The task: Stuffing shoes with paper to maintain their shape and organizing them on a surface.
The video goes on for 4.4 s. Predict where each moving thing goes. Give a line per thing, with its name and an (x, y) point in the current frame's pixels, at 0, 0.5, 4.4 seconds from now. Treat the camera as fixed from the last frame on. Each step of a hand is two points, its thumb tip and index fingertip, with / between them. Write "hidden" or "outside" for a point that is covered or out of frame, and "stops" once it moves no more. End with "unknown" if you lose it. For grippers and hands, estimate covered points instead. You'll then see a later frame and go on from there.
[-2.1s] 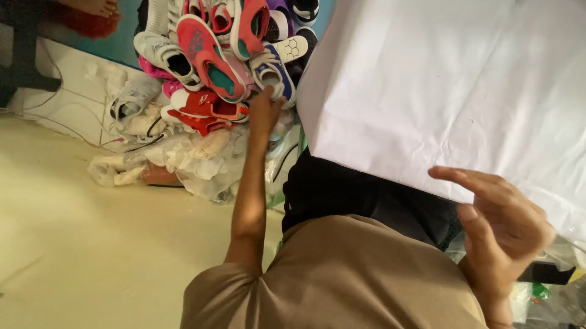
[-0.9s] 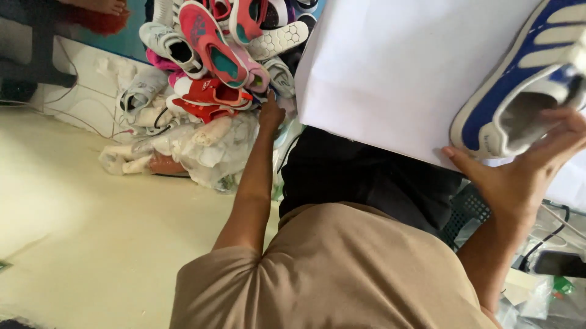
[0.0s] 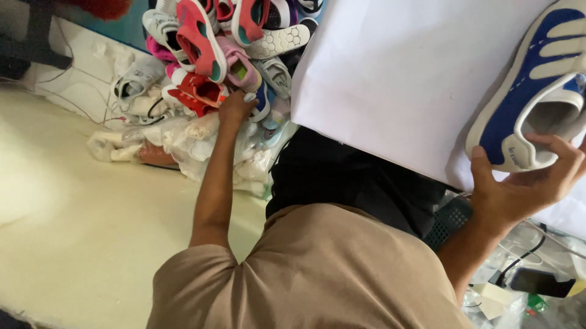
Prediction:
blue and white velcro sneaker: (536, 91) (573, 98) outside
blue and white velcro sneaker: (259, 101) (158, 135) (433, 64)
left hand: (255, 103)/(245, 100) (154, 198)/(134, 174) (416, 85)/(408, 59)
right hand: (478, 145)/(533, 144) (498, 150)/(566, 154) outside

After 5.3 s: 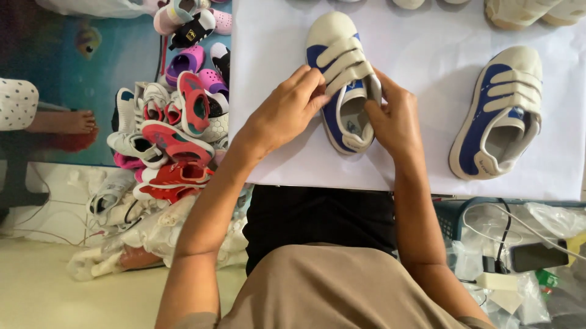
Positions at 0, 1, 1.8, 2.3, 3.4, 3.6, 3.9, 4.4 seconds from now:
blue and white velcro sneaker: (343, 82) (344, 102) (342, 82) stops
left hand: (325, 99)/(320, 90) (403, 25)/(389, 34) (322, 82)/(315, 75) (326, 83)/(319, 85) (341, 107)/(333, 71) (339, 108)/(325, 82) (335, 111)/(325, 84) (341, 109)/(323, 87)
right hand: (373, 107)/(369, 68) (370, 107)/(363, 77) (369, 90)/(369, 49) (344, 83)/(336, 65) (352, 75)/(332, 61) (358, 73)/(340, 55) (356, 64)/(350, 49) (353, 73)/(332, 64)

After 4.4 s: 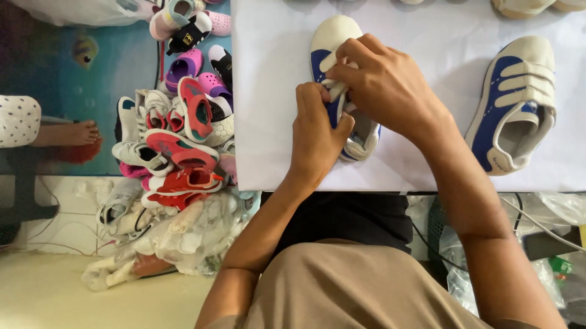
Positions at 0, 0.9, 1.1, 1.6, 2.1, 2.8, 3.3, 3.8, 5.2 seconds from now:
blue and white velcro sneaker: (342, 90) (345, 87) (342, 88) (342, 82) (340, 86) (340, 87) (352, 85) (350, 102) (342, 110)
left hand: (347, 118)/(326, 97) (346, 120)/(328, 101) (344, 118)/(327, 104) (348, 112)/(320, 95) (349, 111)/(321, 94) (348, 117)/(324, 100) (341, 116)/(324, 105) (343, 134)/(321, 117) (329, 80)/(318, 95)
right hand: (358, 80)/(335, 71) (373, 85)/(343, 58) (344, 95)/(348, 77) (338, 91)/(356, 71) (335, 83)/(351, 78) (329, 88)/(351, 90) (398, 36)/(395, 41) (418, 55)/(414, 57) (345, 110)/(354, 61)

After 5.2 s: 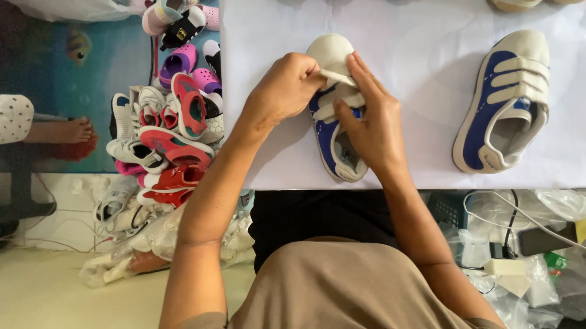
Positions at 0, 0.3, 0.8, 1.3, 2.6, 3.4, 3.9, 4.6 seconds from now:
blue and white velcro sneaker: (337, 108) (333, 111) (339, 110) (334, 109) (342, 102) (347, 103) (356, 98) (355, 101)
left hand: (324, 78)/(312, 93) (354, 48)/(349, 67) (326, 112)/(314, 100) (331, 122)/(322, 128) (346, 134)/(354, 108) (355, 33)/(356, 20) (330, 85)/(319, 52) (249, 136)/(239, 110)
right hand: (340, 109)/(349, 59) (326, 110)/(337, 78) (363, 58)/(357, 65) (356, 60)/(356, 71) (375, 41)/(361, 45) (353, 61)/(363, 43) (372, 45)/(376, 37) (377, 39)/(382, 40)

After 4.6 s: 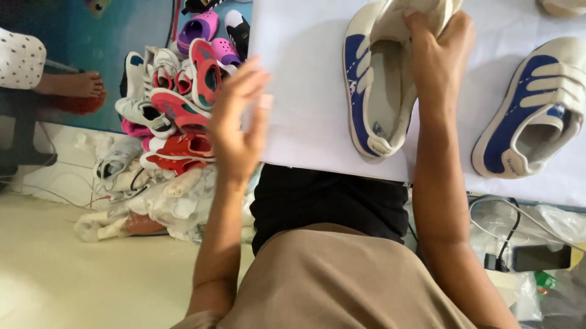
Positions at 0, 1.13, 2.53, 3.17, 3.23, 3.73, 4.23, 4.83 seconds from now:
blue and white velcro sneaker: (380, 80) (380, 74) (374, 70) (375, 58) (376, 58) (371, 61) stops
rolled white paper stuffing: hidden (180, 181) (127, 211) (340, 70) (374, 78) (382, 60) (379, 54) (377, 46)
left hand: (269, 99)/(264, 69) (186, 184)/(173, 187) (122, 215)/(93, 215) (326, 94)/(310, 52) (349, 111)/(357, 56) (384, 87)/(403, 72) (373, 95)/(378, 90) (373, 70)/(377, 65)
right hand: (416, 15)/(420, 18) (401, 14)/(398, 30) (401, 13)/(393, 18) (401, 7)/(392, 11) (403, 7)/(393, 8) (408, 13)/(412, 16) (409, 13)/(404, 17) (404, 15)/(396, 26)

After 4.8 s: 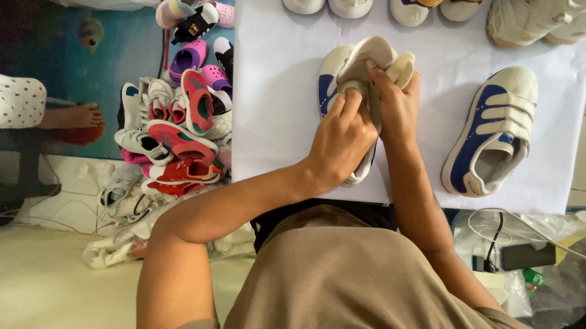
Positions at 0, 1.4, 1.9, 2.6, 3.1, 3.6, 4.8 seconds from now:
left hand: (351, 113)/(355, 109) (351, 123)/(352, 127) (366, 127)/(374, 114) (341, 132)/(324, 96) (335, 127)/(325, 100) (344, 134)/(329, 97) (377, 155)/(364, 102)
right hand: (375, 66)/(369, 74) (394, 77)/(402, 70) (387, 74)/(390, 75) (356, 131)/(338, 97) (360, 130)/(341, 103) (341, 144)/(341, 121) (365, 113)/(379, 73)

